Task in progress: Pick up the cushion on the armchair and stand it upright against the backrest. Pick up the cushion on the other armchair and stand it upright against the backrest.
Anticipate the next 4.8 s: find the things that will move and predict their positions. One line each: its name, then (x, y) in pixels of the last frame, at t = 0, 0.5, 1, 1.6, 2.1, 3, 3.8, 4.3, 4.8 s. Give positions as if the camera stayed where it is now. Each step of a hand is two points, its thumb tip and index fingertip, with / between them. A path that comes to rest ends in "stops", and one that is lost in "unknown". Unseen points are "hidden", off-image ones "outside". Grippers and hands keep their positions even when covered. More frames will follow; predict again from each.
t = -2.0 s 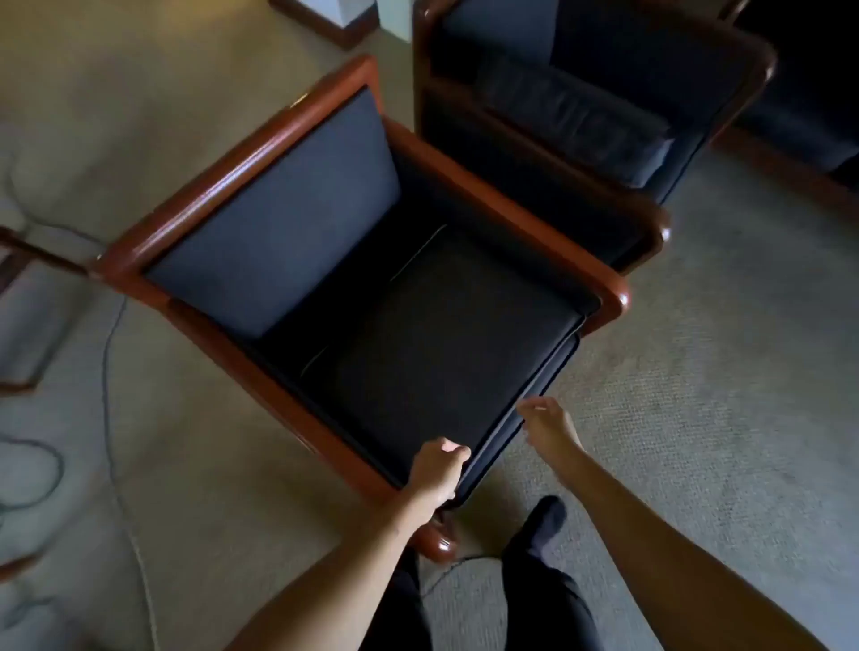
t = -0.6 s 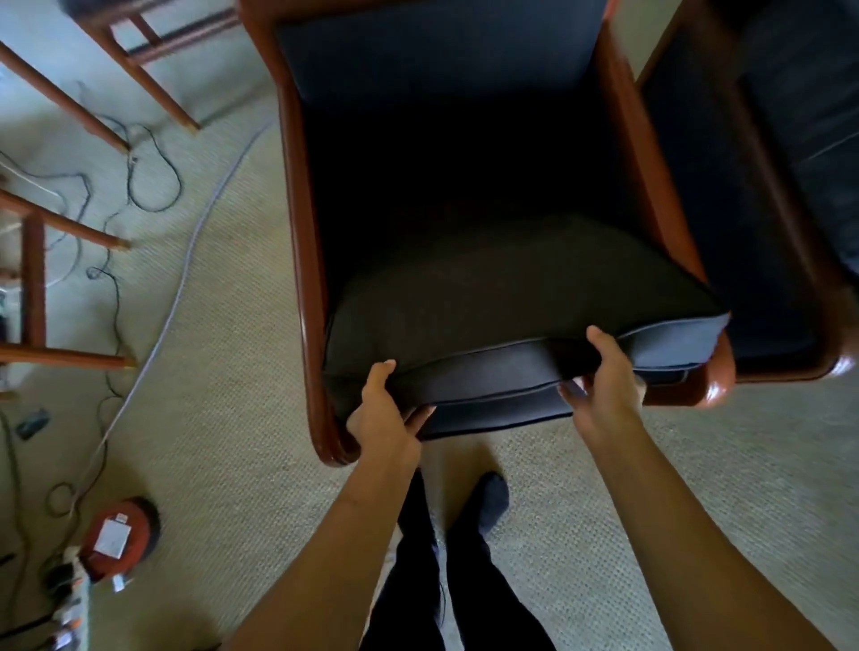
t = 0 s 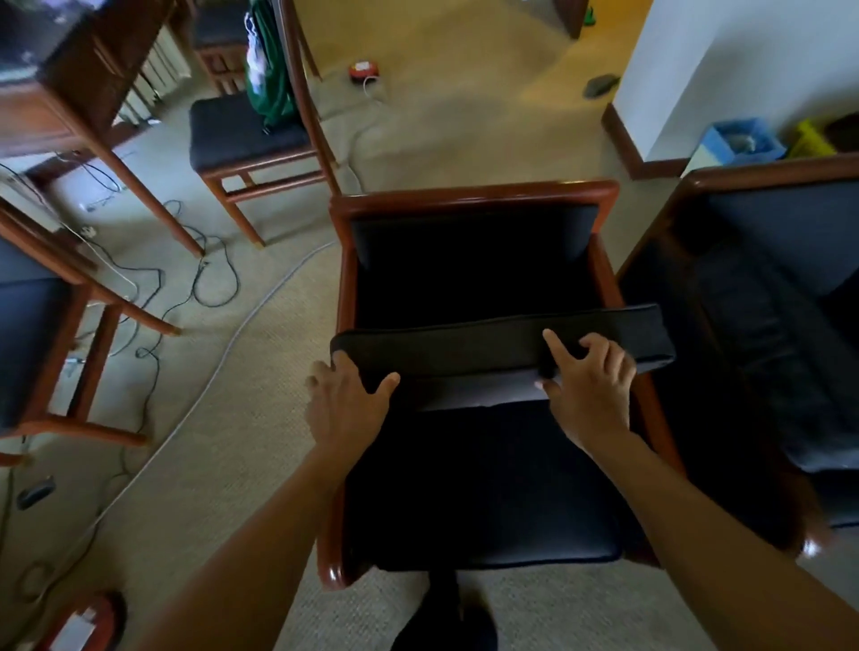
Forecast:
dark square cushion: (497, 362) (483, 337) (482, 317) (480, 264) (477, 280) (450, 283) stops
dark square cushion: (778, 356) (778, 356) (778, 356) (778, 356) (778, 356) (778, 356) (795, 375) outside outside
left hand: (394, 374)/(347, 374) (371, 299)/(345, 294) (362, 265)/(354, 272) (366, 205)/(357, 209) (370, 221)/(352, 224) (765, 319)/(755, 301) (787, 285)/(682, 290) outside/(841, 252) outside
right hand: (545, 385)/(558, 334) (599, 298)/(613, 278) (599, 244)/(624, 260) (583, 187)/(613, 199) (575, 213)/(617, 224) outside outside outside outside

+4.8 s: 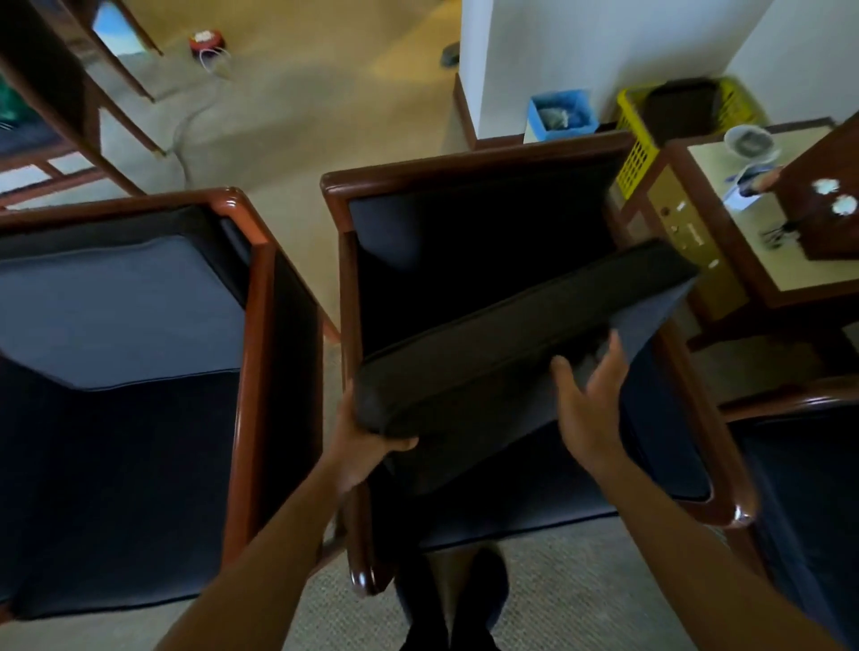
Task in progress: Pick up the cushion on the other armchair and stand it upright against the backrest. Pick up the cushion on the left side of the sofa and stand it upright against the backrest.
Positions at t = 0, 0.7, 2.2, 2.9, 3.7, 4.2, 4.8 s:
dark square cushion: (517, 376) (525, 377) (497, 220) (538, 228) hidden hidden hidden
left hand: (420, 447)/(393, 375) (418, 462)/(371, 391) (382, 269)/(357, 210) (772, 266)/(785, 224) outside outside outside
right hand: (562, 358)/(608, 328) (545, 388)/(506, 314) (494, 242)/(494, 188) (852, 317)/outside outside outside outside

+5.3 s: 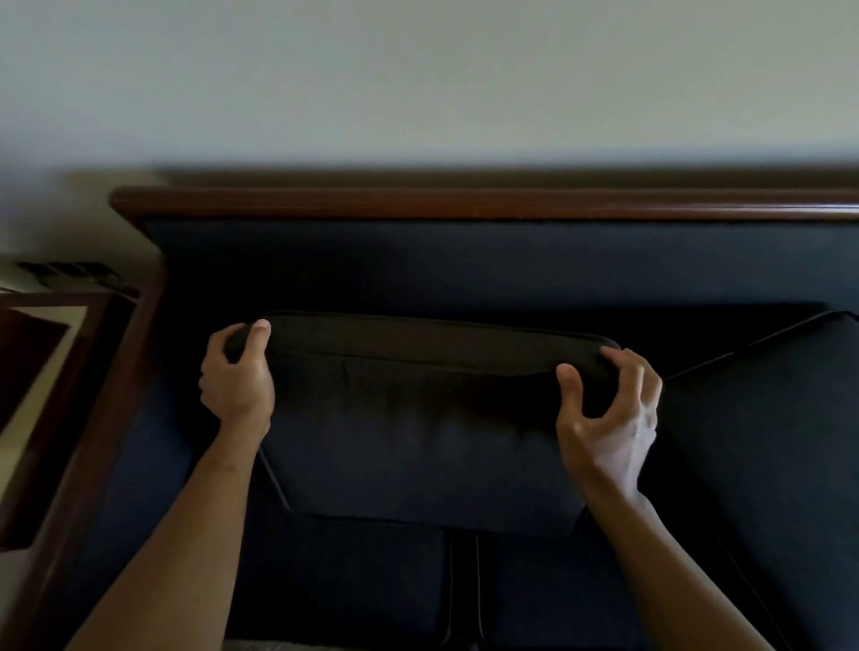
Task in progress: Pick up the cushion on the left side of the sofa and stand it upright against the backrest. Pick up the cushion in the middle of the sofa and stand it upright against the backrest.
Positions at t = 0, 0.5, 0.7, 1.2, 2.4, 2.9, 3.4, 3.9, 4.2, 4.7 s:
dark square cushion: (432, 423) (363, 449) (364, 442) (326, 367) (333, 304) (302, 307) stops
dark square cushion: (772, 463) (772, 463) (772, 463) (772, 463) (772, 463) (772, 463) (772, 463) (788, 488) (765, 487) (784, 499)
left hand: (255, 322)/(246, 327) (162, 422)/(134, 402) (166, 410)/(144, 395) (122, 313)/(103, 299) (177, 218)/(170, 206) (439, 319)/(437, 281) (765, 448)/(728, 410) (682, 405)/(619, 420) (660, 396)/(602, 426) (694, 405)/(605, 425)
right hand: (564, 370)/(602, 355) (488, 446)/(513, 398) (501, 408)/(532, 391) (425, 297)/(463, 298) (389, 226)/(432, 215) (594, 366)/(631, 336) outside outside outside outside

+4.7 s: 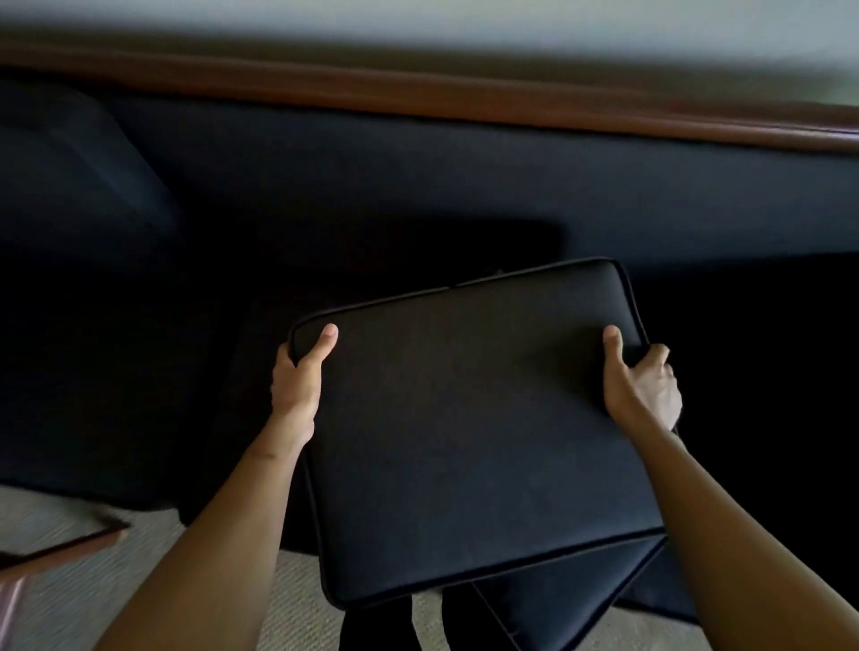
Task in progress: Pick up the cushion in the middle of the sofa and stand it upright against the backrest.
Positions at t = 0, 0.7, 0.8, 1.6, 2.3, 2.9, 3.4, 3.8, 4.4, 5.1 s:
dark square cushion: (483, 430) (539, 422) (533, 438) (554, 479) (493, 417) (481, 400) (558, 444) (401, 417) (437, 406) (272, 290)
left hand: (327, 321)/(286, 337) (274, 368)/(286, 311) (260, 396)/(280, 328) (266, 599)/(210, 341) (495, 541)/(638, 272) (268, 439)/(254, 234) (379, 530)/(294, 218) (673, 557)/(682, 388) (221, 333)/(200, 286) outside
right hand: (615, 326)/(653, 357) (847, 564)/outside (794, 582)/outside (452, 605)/(537, 385) outside (322, 506)/(492, 187) (600, 641)/outside (842, 558)/(802, 390) (720, 389)/(752, 339) (468, 213)/(519, 172)

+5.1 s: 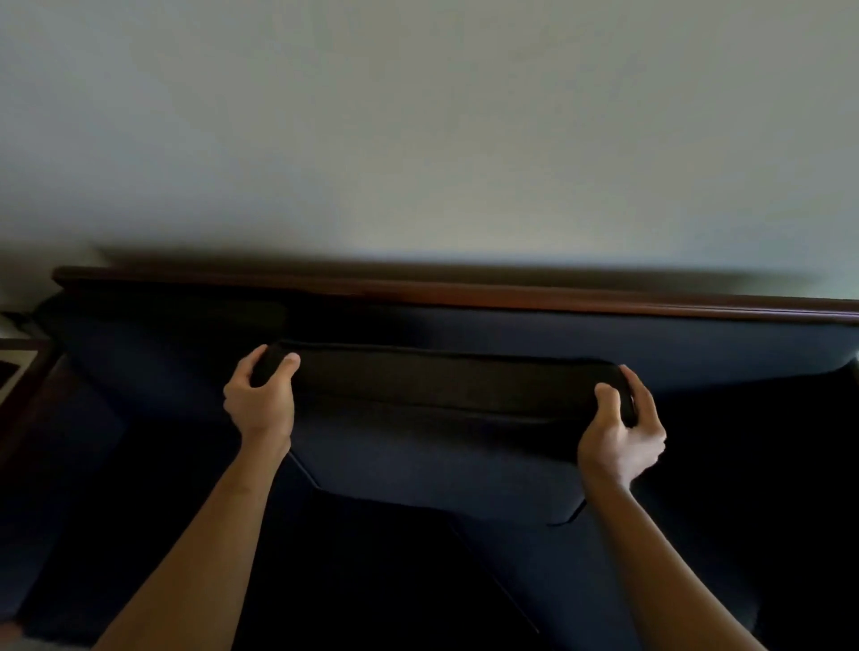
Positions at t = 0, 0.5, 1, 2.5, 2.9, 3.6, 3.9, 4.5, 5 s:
dark square cushion: (443, 432) (409, 368) (418, 370) (431, 378) (431, 378) (431, 378) (431, 378) (426, 381) (415, 382)
dark square cushion: (591, 564) (591, 564) (591, 564) (598, 575) (640, 593) (596, 519) stops
left hand: (290, 354)/(265, 344) (277, 304)/(257, 295) (305, 320)/(294, 314) (479, 504)/(449, 523) (519, 516)/(486, 533) (442, 419)/(420, 405) (361, 379)/(358, 317) (339, 374)/(350, 314) (331, 372)/(339, 308)
right hand: (611, 387)/(629, 365) (539, 327)/(551, 310) (523, 309)/(531, 307) (655, 484)/(648, 484) (703, 508)/(695, 505) (571, 407)/(577, 388) (485, 374)/(516, 315) (477, 371)/(512, 316) (466, 371)/(497, 324)

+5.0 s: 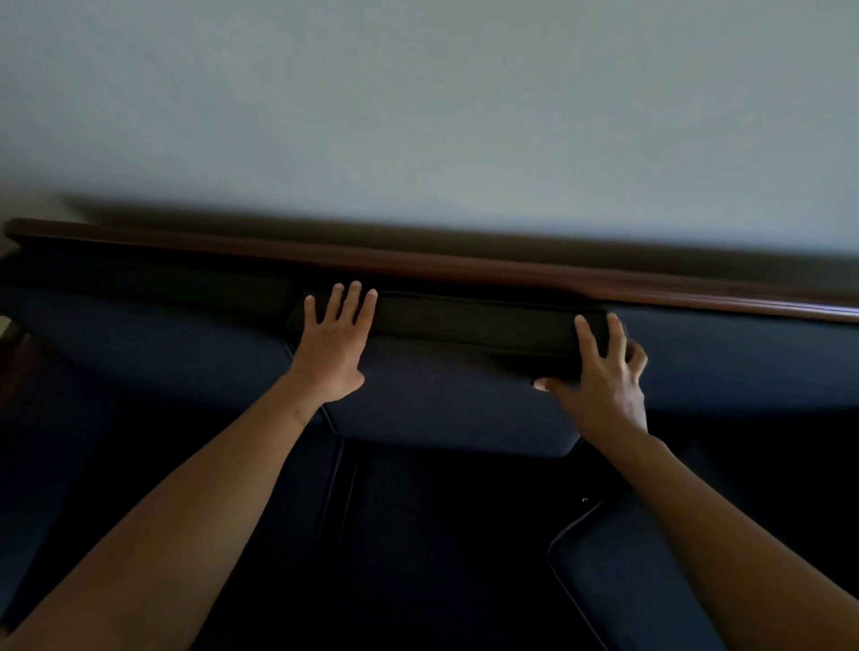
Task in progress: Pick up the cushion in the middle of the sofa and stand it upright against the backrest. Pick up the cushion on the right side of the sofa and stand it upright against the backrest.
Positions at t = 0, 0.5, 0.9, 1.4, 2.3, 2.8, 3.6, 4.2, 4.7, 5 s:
dark square cushion: (454, 376) (451, 394) stops
dark square cushion: (685, 570) (685, 570) (685, 570) outside outside outside outside outside outside outside
left hand: (354, 370)/(366, 287) (545, 508)/(559, 464) (593, 564)/(563, 527) (585, 555)/(566, 534) (703, 565)/(604, 523) (639, 577)/(629, 483) outside/(810, 580) outside outside/(804, 502) outside/(737, 533)
right hand: (535, 382)/(580, 320) (698, 561)/(726, 525) outside outside outside outside/(836, 527) outside outside outside outside

